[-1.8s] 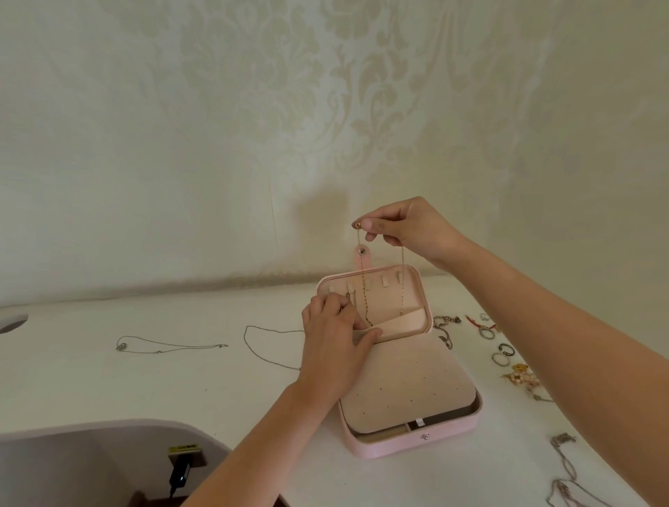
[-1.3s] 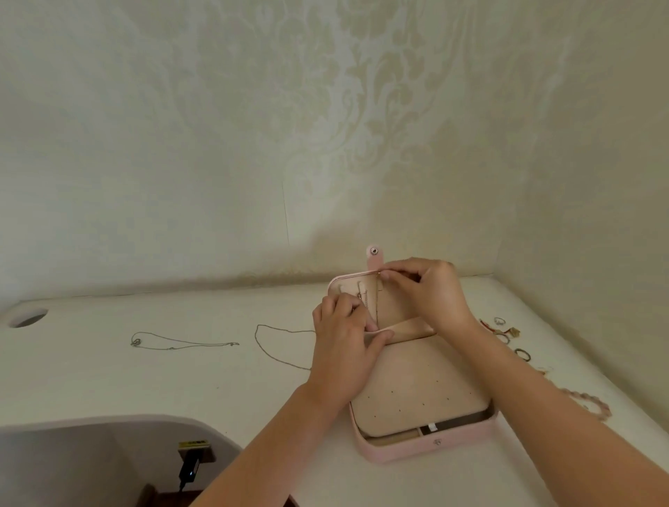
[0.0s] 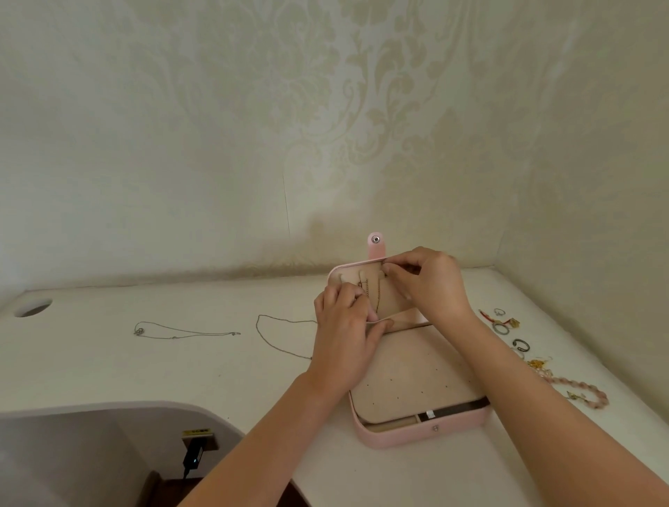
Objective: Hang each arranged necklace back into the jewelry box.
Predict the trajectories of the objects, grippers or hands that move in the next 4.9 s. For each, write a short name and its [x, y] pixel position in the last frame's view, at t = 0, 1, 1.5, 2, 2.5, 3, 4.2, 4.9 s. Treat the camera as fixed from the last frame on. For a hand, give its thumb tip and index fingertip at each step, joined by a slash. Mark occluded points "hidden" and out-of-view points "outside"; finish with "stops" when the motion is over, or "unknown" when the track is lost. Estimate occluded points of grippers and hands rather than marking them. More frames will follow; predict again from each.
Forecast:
pink jewelry box: [408, 358] [416, 360] [416, 378] [416, 404] [416, 404] [416, 404] [416, 404] [416, 389]
gold beaded chain necklace: [380, 295] [402, 312] stops
fine necklace with small pendant: [180, 331] [180, 331] [180, 331] [196, 366] [185, 391] outside [418, 378] [434, 270]
left hand: [387, 321]/[372, 323] [318, 298]/[320, 282] [179, 351]/[161, 329] [212, 415]/[221, 403] [236, 411]/[238, 418] [229, 464]/[203, 474] [341, 341]/[348, 361] [411, 331]/[403, 326]
right hand: [388, 266]/[383, 265] [412, 270]/[404, 271] [408, 287]/[406, 296] [402, 302]/[395, 294] [269, 425]/[262, 383] [359, 419]/[343, 452] [529, 349]/[482, 339] [427, 200]/[414, 207]

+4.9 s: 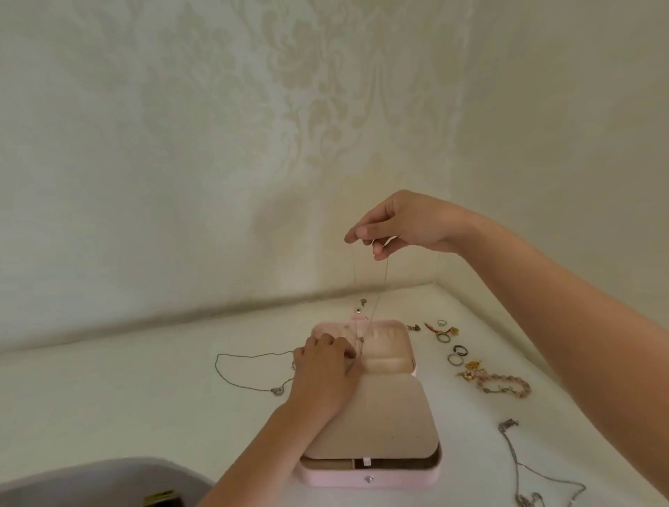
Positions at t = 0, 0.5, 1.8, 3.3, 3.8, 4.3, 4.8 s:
pink jewelry box: [371, 405] [370, 397] [366, 387] [366, 386] [365, 385] [361, 391] [369, 401]
fine necklace with small pendant: [369, 293] [366, 302] [376, 323] [368, 323] [371, 331] stops
left hand: [361, 350]/[355, 347] [376, 351]/[351, 351] [369, 350]/[346, 355] [364, 351]/[342, 356] [364, 350]/[342, 356] [353, 313]/[324, 281] [366, 307]/[357, 310]
right hand: [355, 235]/[347, 240] [342, 233]/[332, 238] [366, 286]/[359, 297] [361, 294]/[359, 292] [364, 283]/[361, 284] [372, 297]/[364, 305] [403, 310]/[391, 307]

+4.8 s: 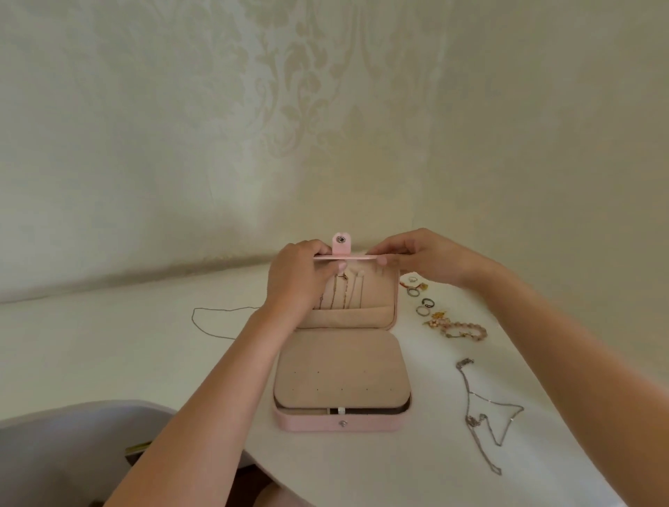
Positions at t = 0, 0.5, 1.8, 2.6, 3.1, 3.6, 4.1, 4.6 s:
pink jewelry box: [343, 345] [336, 350] [196, 364] [221, 353] [223, 352] [232, 354] stops
silver necklace with round pendant: [222, 322] [222, 322] [299, 345] [321, 349] [287, 313] [228, 212] [202, 215] [214, 228]
left hand: [342, 259]/[334, 262] [325, 265]/[314, 268] [193, 276]/[191, 277] [209, 269]/[200, 277] [212, 275]/[199, 274] [204, 266]/[204, 267] [199, 262]/[203, 267] [197, 261]/[203, 262]
right hand: [378, 261]/[366, 259] [406, 326]/[395, 320] [347, 399]/[323, 352] [283, 324]/[293, 321] [275, 256]/[265, 257] [213, 133]/[198, 127] [194, 132]/[179, 121] [199, 151]/[186, 144]

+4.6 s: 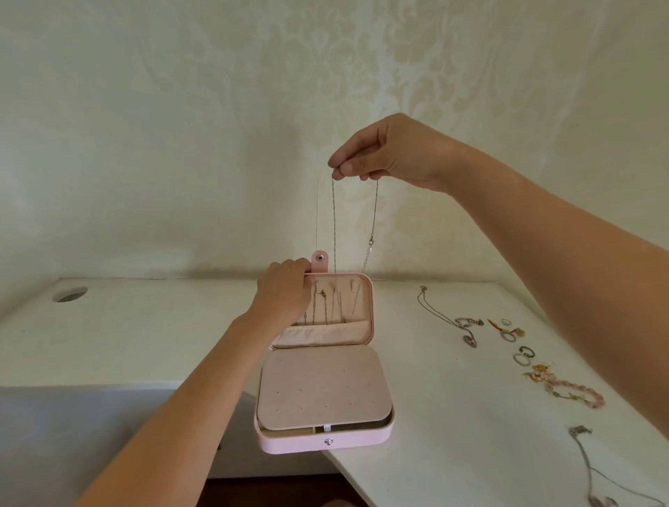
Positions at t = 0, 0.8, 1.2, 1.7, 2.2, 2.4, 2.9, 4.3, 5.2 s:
pink jewelry box: [324, 362] [324, 363] [325, 364] [326, 364] [327, 363] [326, 363] [323, 355] [344, 362] [346, 364]
silver necklace with round pendant: [352, 246] [345, 270] [341, 286] [344, 304] [343, 310] [344, 312] [344, 315] [350, 300] [350, 300]
left hand: [305, 270]/[306, 271] [305, 274]/[308, 276] [307, 273]/[309, 275] [307, 273]/[310, 277] [305, 274]/[309, 277] [334, 286]/[313, 276] [356, 281]/[323, 278] [351, 297]/[320, 254] [334, 298]/[322, 265]
right hand: [345, 173]/[333, 166] [343, 219]/[332, 212] [337, 246]/[330, 246] [335, 277]/[330, 279] [344, 280]/[346, 272] [348, 338]/[355, 320] [366, 338]/[363, 337] [426, 332]/[425, 314] [373, 290]/[370, 282]

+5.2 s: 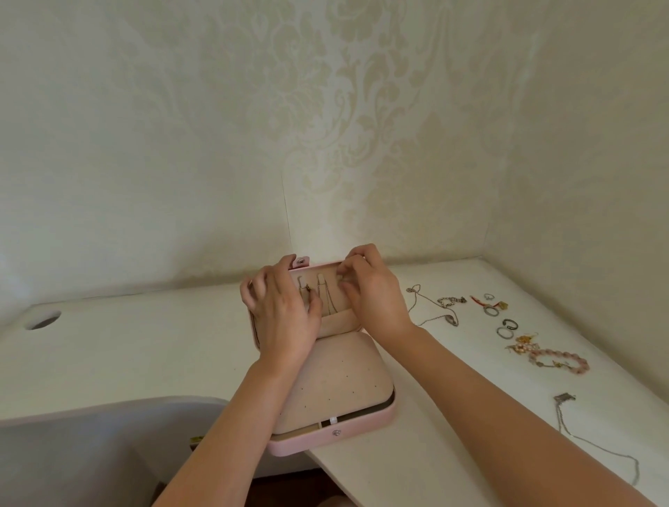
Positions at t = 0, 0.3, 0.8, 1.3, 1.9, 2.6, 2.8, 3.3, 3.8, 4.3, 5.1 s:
silver necklace with oval pendant: [429, 306] [429, 315] [431, 330] [430, 342] [431, 330] [361, 251] [334, 246] [333, 234] [335, 252] [333, 273] [334, 247]
left hand: [307, 294]/[289, 261] [306, 291]/[292, 262] [305, 293]/[294, 262] [305, 296]/[292, 265] [306, 295]/[294, 264] [335, 307]/[294, 265] [326, 301]/[294, 266] [312, 295]/[295, 265] [305, 296]/[295, 265] stops
right hand: [347, 281]/[342, 272] [384, 278]/[385, 274] [389, 379]/[390, 338] [402, 326]/[405, 316] [401, 286]/[394, 287] [335, 177]/[318, 182] [328, 171]/[311, 176] [321, 158]/[307, 159] [327, 188]/[314, 181] [328, 235]/[320, 232] [319, 174]/[312, 172]

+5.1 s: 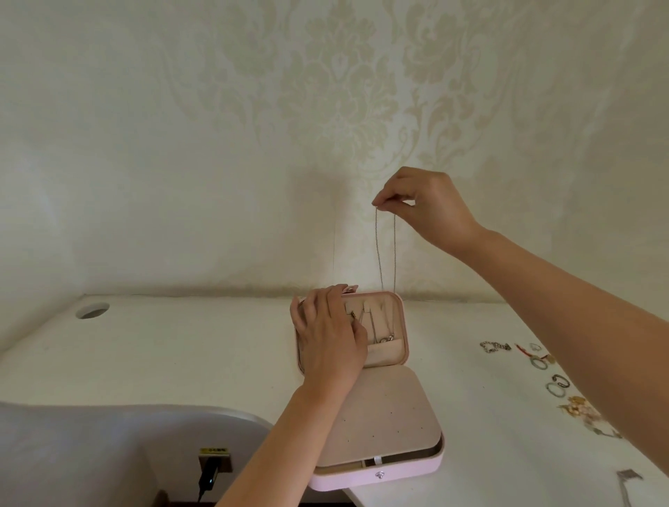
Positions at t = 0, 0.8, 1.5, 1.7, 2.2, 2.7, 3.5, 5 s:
pink jewelry box: [368, 390] [368, 390] [366, 389] [366, 388] [366, 389] [365, 390] [397, 407] [398, 404]
silver necklace with oval pendant: [387, 277] [387, 315] [384, 320] [383, 325] [389, 321] [390, 317] [430, 340] [430, 340]
long silver chain necklace: [628, 486] [628, 486] [628, 486] [628, 486] [628, 486] [628, 486] outside outside
left hand: [351, 324]/[345, 291] [352, 324]/[345, 291] [351, 323]/[343, 292] [362, 314]/[344, 291] [386, 330]/[347, 288] [373, 323]/[350, 291] [408, 342]/[384, 307] [408, 344]/[382, 309]
right hand: [383, 205]/[375, 203] [385, 285]/[381, 285] [388, 304]/[381, 303] [385, 331]/[389, 323] [399, 356]/[394, 358] [383, 356]/[385, 348] outside [639, 441]/[631, 438]

